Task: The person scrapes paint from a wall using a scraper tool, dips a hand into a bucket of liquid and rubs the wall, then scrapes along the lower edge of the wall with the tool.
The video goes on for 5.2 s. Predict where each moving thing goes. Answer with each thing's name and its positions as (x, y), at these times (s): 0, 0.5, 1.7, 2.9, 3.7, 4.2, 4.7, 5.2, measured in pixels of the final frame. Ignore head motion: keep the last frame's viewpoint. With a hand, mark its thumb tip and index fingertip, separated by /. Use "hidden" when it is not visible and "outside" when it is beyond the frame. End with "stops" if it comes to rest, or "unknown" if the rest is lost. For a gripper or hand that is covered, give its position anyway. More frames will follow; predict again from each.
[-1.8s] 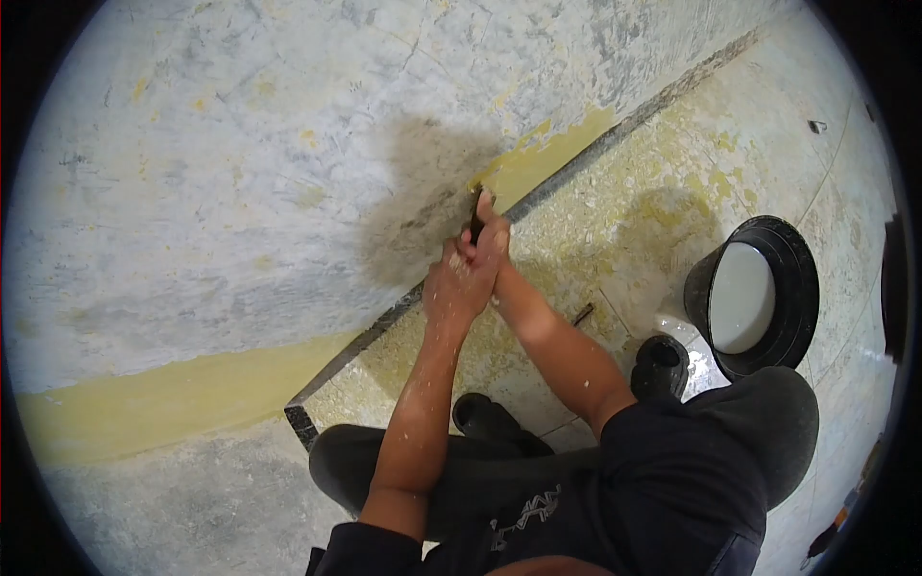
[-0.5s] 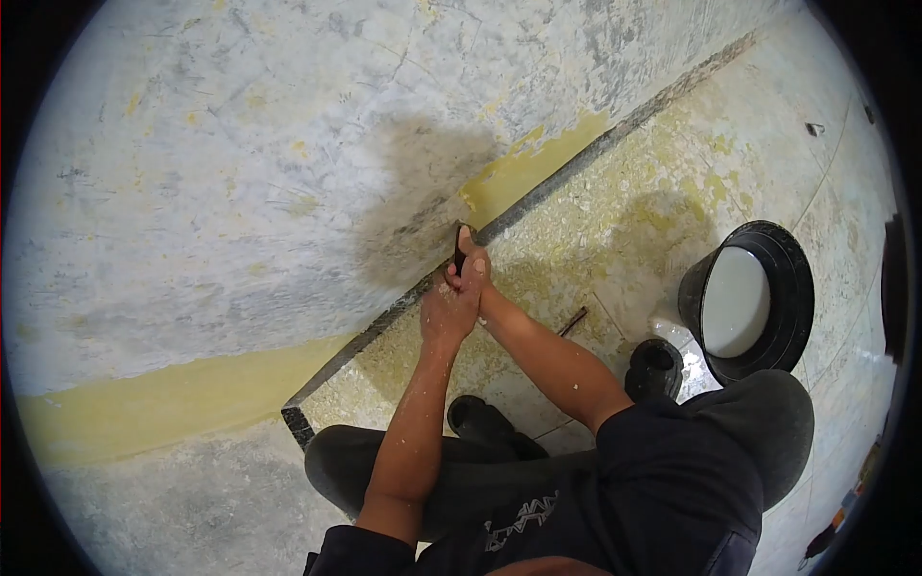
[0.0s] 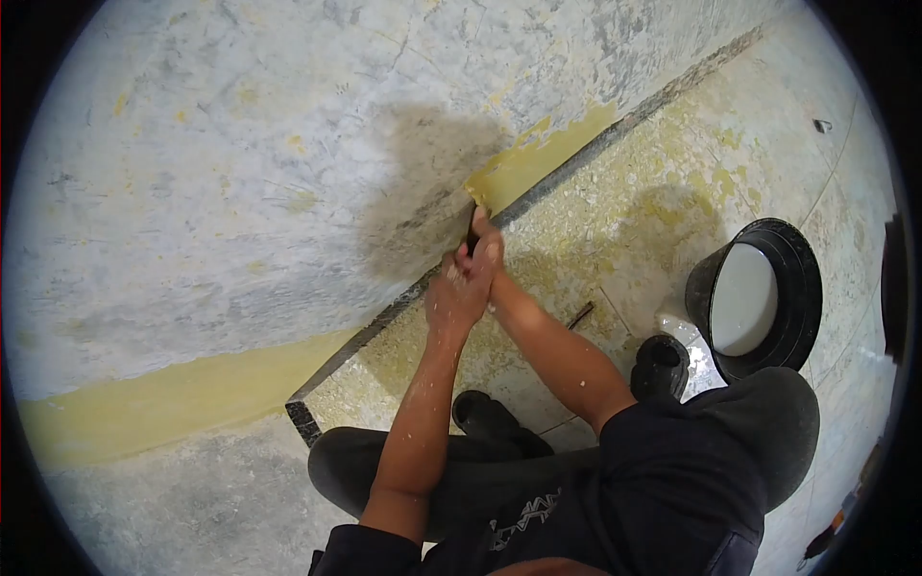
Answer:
black-handled paint scraper: (473, 228) (467, 238) (447, 269) (489, 222) (496, 209) (481, 232) (472, 237) (482, 232)
left hand: (491, 251)/(462, 264) (488, 260)/(458, 270) (465, 284)/(440, 300) (507, 244)/(479, 247) (512, 234)/(483, 241) (496, 248)/(472, 258) (493, 258)/(471, 269) (504, 251)/(481, 256)
right hand: (481, 204)/(467, 233) (472, 211)/(461, 240) (449, 244)/(439, 266) (502, 193)/(479, 214) (510, 184)/(489, 209) (484, 206)/(471, 231) (473, 213)/(462, 242) (486, 205)/(476, 236)

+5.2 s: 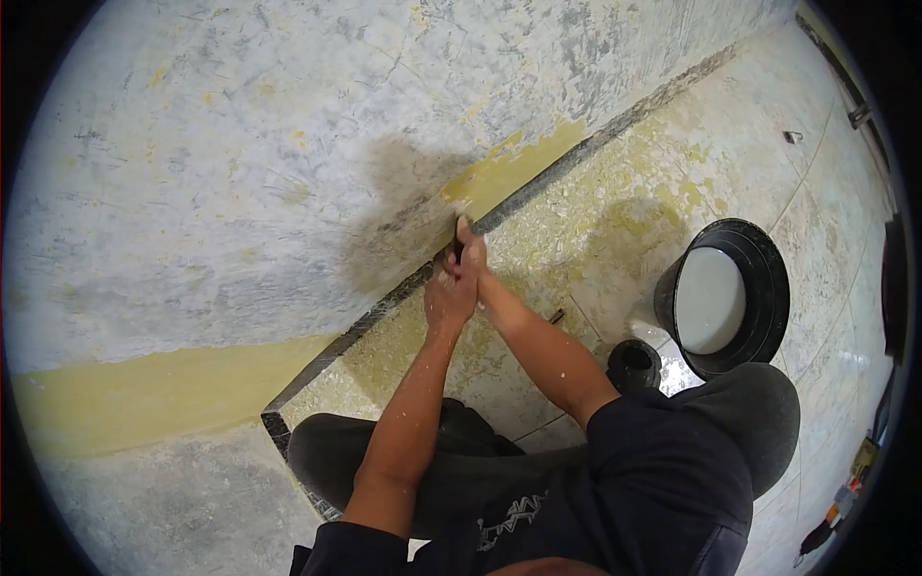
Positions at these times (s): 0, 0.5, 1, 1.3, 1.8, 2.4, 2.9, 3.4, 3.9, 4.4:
black-handled paint scraper: (457, 239) (460, 235) (462, 230) (439, 258) (453, 242) (447, 246) (433, 264) (459, 236) (437, 264) (446, 260)
left hand: (477, 254)/(456, 261) (474, 250)/(450, 260) (479, 247)/(455, 258) (455, 269)/(436, 288) (467, 255)/(448, 267) (459, 263)/(433, 274) (447, 277)/(425, 288) (473, 249)/(451, 262) (450, 275)/(428, 289) (451, 267)/(435, 285)
right hand: (462, 214)/(452, 243) (464, 213)/(449, 237) (471, 207)/(454, 230) (445, 236)/(434, 260) (461, 220)/(444, 243) (453, 222)/(438, 244) (438, 243)/(427, 266) (472, 214)/(452, 235) (444, 239)/(430, 260) (454, 239)/(440, 260)

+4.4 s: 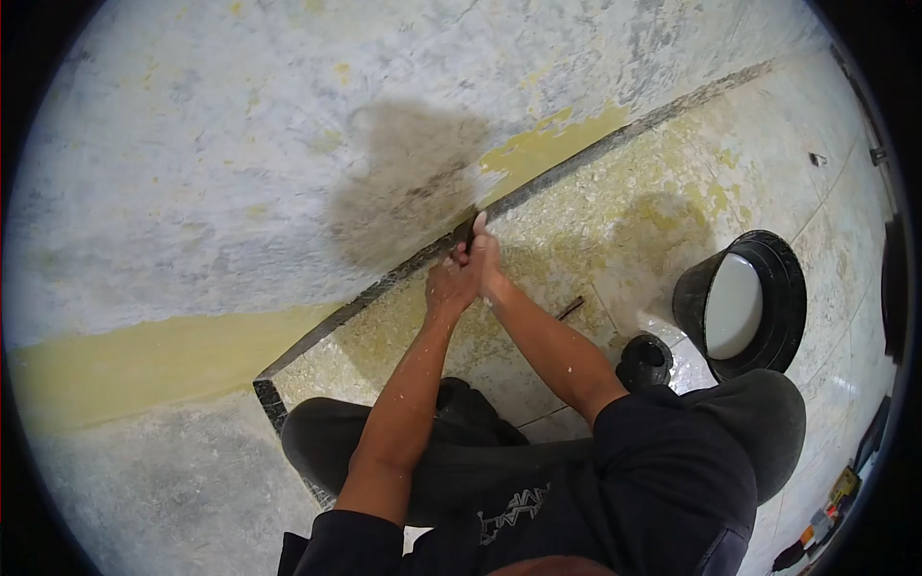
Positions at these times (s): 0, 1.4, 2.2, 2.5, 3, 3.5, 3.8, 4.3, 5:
black-handled paint scraper: (471, 233) (444, 251) (448, 247) (462, 233) (462, 237) (474, 227) (495, 216) (488, 216) (508, 201)
left hand: (478, 241)/(456, 259) (463, 266)/(434, 279) (463, 263)/(434, 272) (481, 251)/(454, 259) (477, 250)/(453, 259) (492, 239)/(463, 251) (512, 233)/(485, 248) (502, 231)/(474, 244) (523, 217)/(490, 222)
right hand: (481, 212)/(464, 233) (448, 229)/(437, 251) (457, 226)/(440, 244) (472, 215)/(458, 239) (470, 215)/(456, 235) (486, 200)/(465, 219) (505, 193)/(489, 213) (497, 191)/(477, 208) (520, 177)/(497, 199)

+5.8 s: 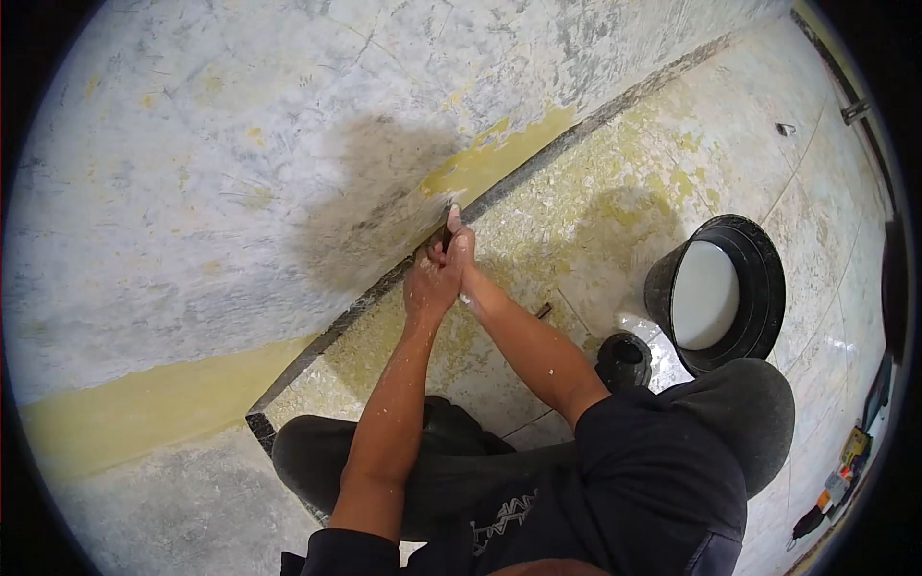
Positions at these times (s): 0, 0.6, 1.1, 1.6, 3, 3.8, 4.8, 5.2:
black-handled paint scraper: (447, 230) (456, 215) (463, 197) (442, 228) (431, 235) (439, 211) (456, 182) (430, 206)
left hand: (463, 242)/(438, 250) (469, 232)/(442, 245) (477, 215)/(450, 238) (464, 239)/(440, 260) (450, 249)/(428, 263) (460, 229)/(427, 251) (478, 203)/(443, 228) (453, 228)/(421, 251)
right hand: (455, 204)/(441, 233) (466, 188)/(449, 216) (473, 170)/(455, 198) (446, 197)/(435, 222) (440, 206)/(427, 234) (448, 180)/(428, 204) (464, 160)/(443, 182) (443, 176)/(429, 207)

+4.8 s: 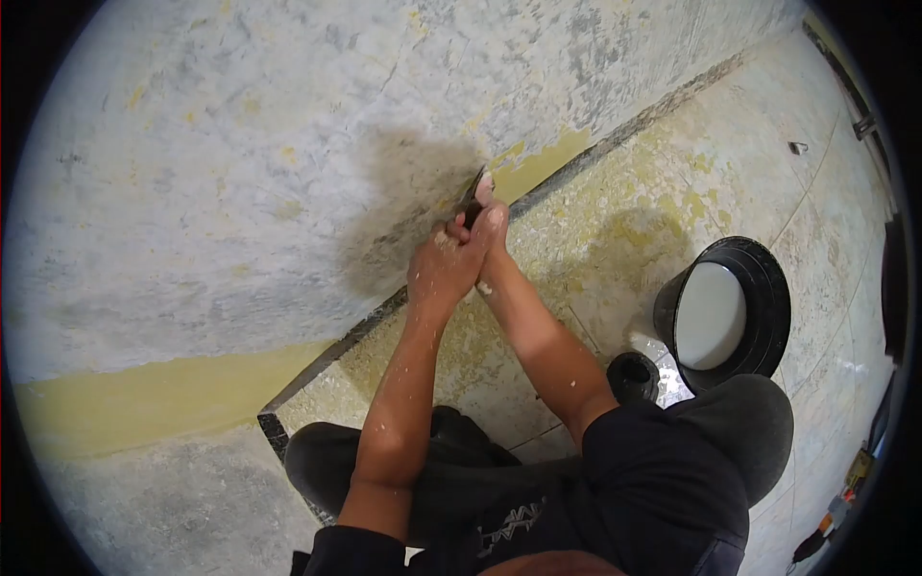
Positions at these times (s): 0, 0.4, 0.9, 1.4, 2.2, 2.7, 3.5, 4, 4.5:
black-handled paint scraper: (473, 202) (448, 223) (472, 200) (435, 247) (434, 247) (459, 225) (473, 219) (455, 243) (467, 227)
left hand: (492, 223)/(459, 245) (468, 245)/(438, 266) (488, 222)/(456, 243) (448, 261)/(426, 284) (452, 262)/(428, 282) (481, 243)/(451, 265) (490, 232)/(462, 251) (477, 256)/(451, 276) (491, 247)/(461, 260)
right hand: (482, 181)/(461, 201) (461, 195)/(447, 224) (486, 176)/(465, 201) (438, 211)/(423, 238) (446, 210)/(435, 237) (473, 193)/(459, 220) (487, 187)/(470, 208) (463, 214)/(451, 232) (480, 199)/(461, 218)

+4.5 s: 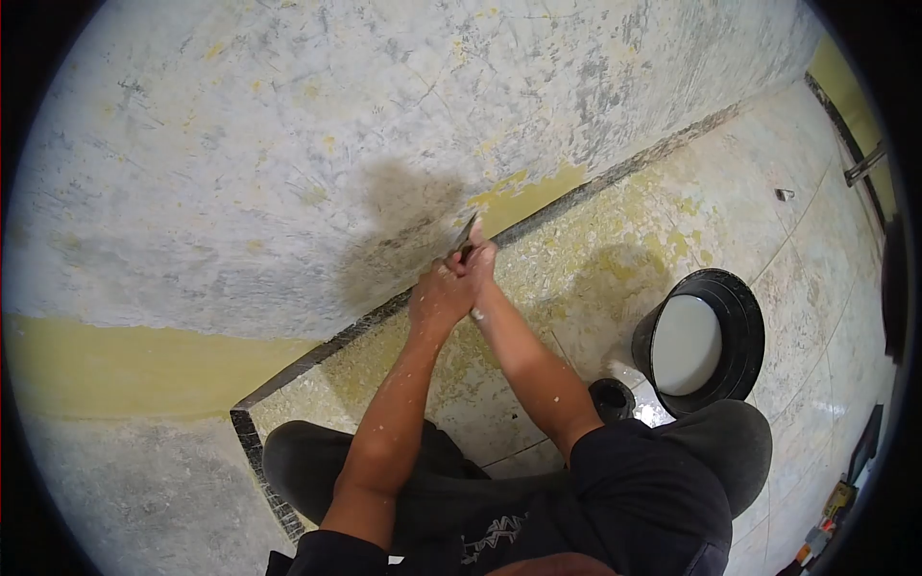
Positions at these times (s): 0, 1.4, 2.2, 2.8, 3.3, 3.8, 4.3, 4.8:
black-handled paint scraper: (467, 242) (460, 243) (462, 246) (460, 251) (475, 238) (450, 262) (445, 260) (452, 244)
left hand: (488, 260)/(457, 272) (475, 261)/(443, 280) (476, 261)/(446, 278) (474, 264)/(445, 286) (494, 252)/(461, 268) (469, 272)/(443, 289) (462, 273)/(432, 296) (466, 260)/(436, 280)
right hand: (481, 218)/(461, 234) (477, 218)/(457, 236) (479, 222)/(460, 239) (472, 224)/(453, 240) (491, 212)/(472, 225) (463, 232)/(445, 249) (454, 231)/(439, 248) (465, 216)/(447, 235)

